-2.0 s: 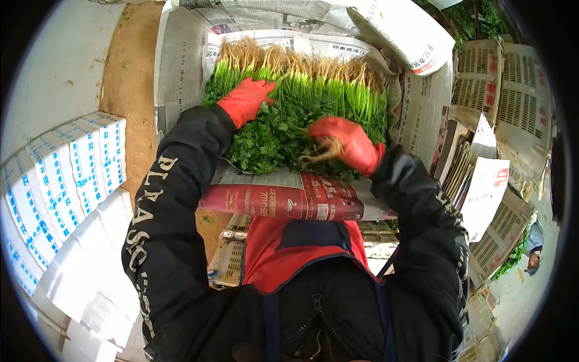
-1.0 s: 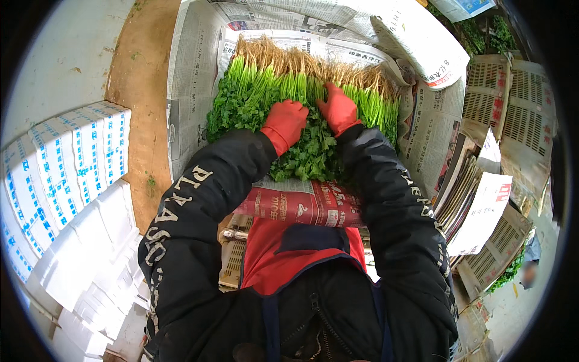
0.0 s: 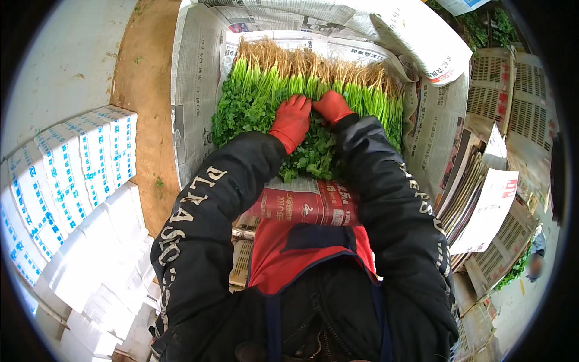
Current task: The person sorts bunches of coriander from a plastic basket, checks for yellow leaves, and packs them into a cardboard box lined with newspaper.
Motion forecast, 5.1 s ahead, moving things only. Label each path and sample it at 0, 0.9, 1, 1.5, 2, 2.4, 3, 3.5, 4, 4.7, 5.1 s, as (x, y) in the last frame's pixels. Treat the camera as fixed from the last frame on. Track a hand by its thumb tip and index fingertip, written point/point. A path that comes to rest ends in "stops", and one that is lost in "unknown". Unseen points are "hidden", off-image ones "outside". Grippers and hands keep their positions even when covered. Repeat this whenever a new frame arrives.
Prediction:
newspaper sheet: (486, 212) (486, 212) (486, 212) (486, 212) (486, 212) (491, 214) (480, 205) (437, 183) (442, 203) (425, 140) (387, 132)
left hand: (304, 119)/(309, 102) (259, 98)/(259, 94) (258, 104)/(262, 100) (267, 111)/(267, 108) (325, 151)/(329, 135) (382, 214)/(388, 200) (477, 181)/(460, 175) (393, 183)/(389, 174) (438, 219)/(424, 210) (229, 140)/(241, 132) (316, 152)/(314, 138)
right hand: (309, 103)/(317, 109) (306, 98)/(310, 94) (305, 95)/(306, 86) (274, 123)/(270, 98) (486, 200)/(493, 197) (475, 198)/(476, 199) (445, 243)/(447, 241) (419, 228)/(427, 217) (415, 244)/(433, 208) (460, 205)/(453, 193) (455, 183)/(452, 161)

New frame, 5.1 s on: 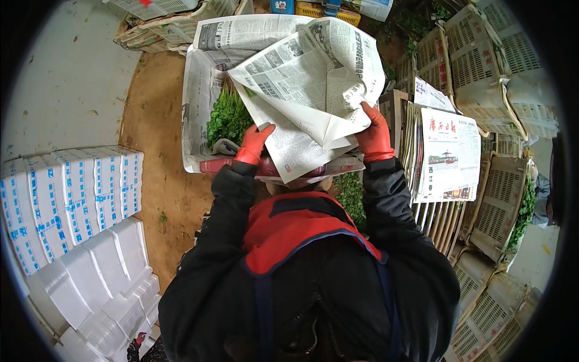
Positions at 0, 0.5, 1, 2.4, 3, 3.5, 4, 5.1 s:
newspaper sheet: (308, 95) (279, 97) (286, 95) (300, 118) (300, 118) hidden hidden hidden
left hand: (271, 125)/(271, 121) (201, 115)/(196, 115) (197, 103)/(189, 93) (312, 105)/(319, 97) (352, 261)/(357, 262) (350, 320)/(355, 322) (357, 317)/(355, 318) (358, 313)/(358, 315)
right hand: (366, 106)/(358, 95) (367, 127)/(365, 129) (328, 99)/(327, 81) (422, 291)/(433, 282) outside (316, 327)/(330, 329) (327, 305)/(331, 305) (328, 310)/(328, 309)

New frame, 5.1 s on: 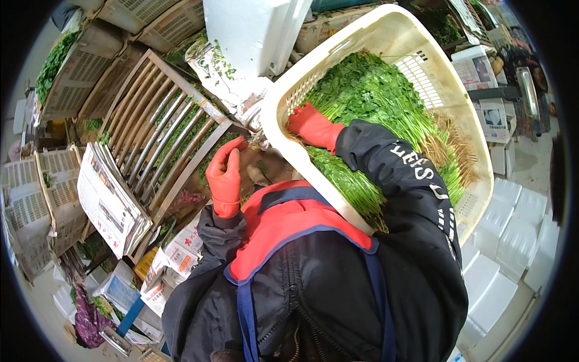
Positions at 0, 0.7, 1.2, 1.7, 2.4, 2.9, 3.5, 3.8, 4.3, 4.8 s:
left hand: (235, 151)/(240, 140) (242, 126)/(252, 105) (411, 142)/(426, 115) (414, 146)/(421, 136) (419, 139)/(428, 135) (423, 142)/(432, 132) (419, 140)/(428, 131) (423, 137)/(430, 128) (420, 132)/(432, 124) (424, 129)/(429, 118)
right hand: (297, 130)/(296, 128) (351, 126)/(345, 102) (416, 157)/(433, 138) (435, 150)/(440, 140) (438, 149)/(442, 137) (434, 135)/(436, 135) (423, 151)/(426, 146) (435, 135)/(429, 133) (425, 137)/(423, 140) (438, 125)/(428, 128)

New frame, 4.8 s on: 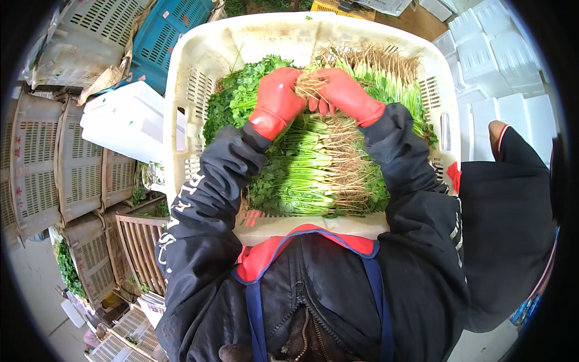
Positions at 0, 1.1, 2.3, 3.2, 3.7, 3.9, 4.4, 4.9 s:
large coriander bunch: (262, 100) (178, 88) (177, 243) (175, 254) (178, 262) stops
left hand: (308, 92)/(303, 79) (32, 95)/(43, 70) (141, 242)/(143, 243) (158, 258)/(158, 256) (163, 279)/(159, 280) (159, 274)/(156, 275) (162, 272)/(159, 271) (165, 260)/(167, 255)
right hand: (309, 80)/(306, 90) (298, 94)/(301, 87) (145, 224)/(155, 221) (156, 249)/(160, 238) (163, 219)/(163, 215) (149, 235)/(148, 232) (158, 265)/(153, 262) (136, 291)/(134, 293)

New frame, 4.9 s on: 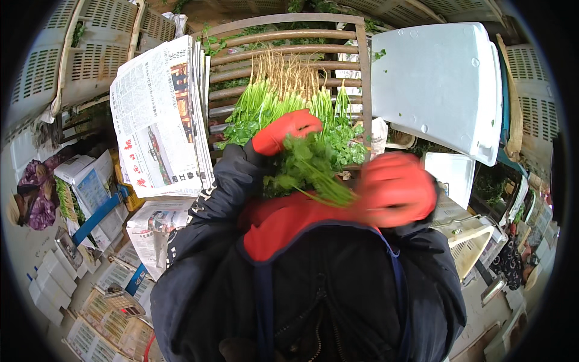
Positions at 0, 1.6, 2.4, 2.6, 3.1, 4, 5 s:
coriander sprig: (312, 176) hidden (455, 19) (386, 15) hidden hidden hidden
left hand: (315, 129)/(318, 127) (340, 104)/(346, 102) (330, 146)/(336, 134) (312, 141)/(320, 128) (306, 139)/(313, 126) (308, 140)/(311, 122) (276, 108)/(263, 99)
right hand: (365, 208)/(357, 200) (338, 127)/(335, 119) (372, 92)/(371, 84) (326, 101)/(329, 95) (304, 97)/(310, 90) (296, 76)/(292, 68) (300, 94)/(301, 70)

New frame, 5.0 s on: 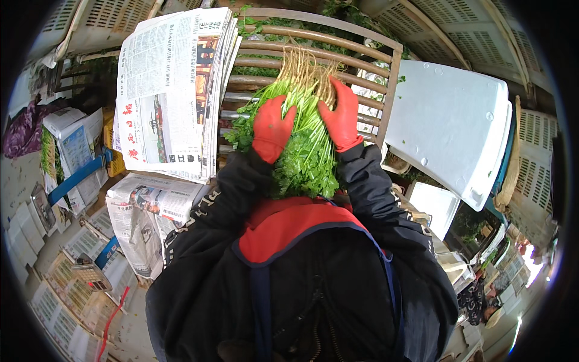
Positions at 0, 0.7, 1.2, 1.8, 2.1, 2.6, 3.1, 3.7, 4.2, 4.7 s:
left hand: (295, 109)/(284, 96) (295, 111)/(279, 99) (295, 111)/(281, 101) (297, 112)/(288, 99) (282, 88)/(269, 77) (280, 85)/(270, 80) (282, 85)/(273, 80) (283, 85)/(269, 73) (287, 86)/(274, 75) (277, 94)/(266, 82)
right hand: (323, 101)/(332, 78) (321, 90)/(326, 84) (308, 81)/(304, 67) (316, 69)/(310, 60) (289, 75)/(295, 72) (287, 73)/(294, 73) (351, 25)/(346, 26) (290, 71)/(289, 62) (320, 41)/(315, 43) (355, 107)/(355, 103)

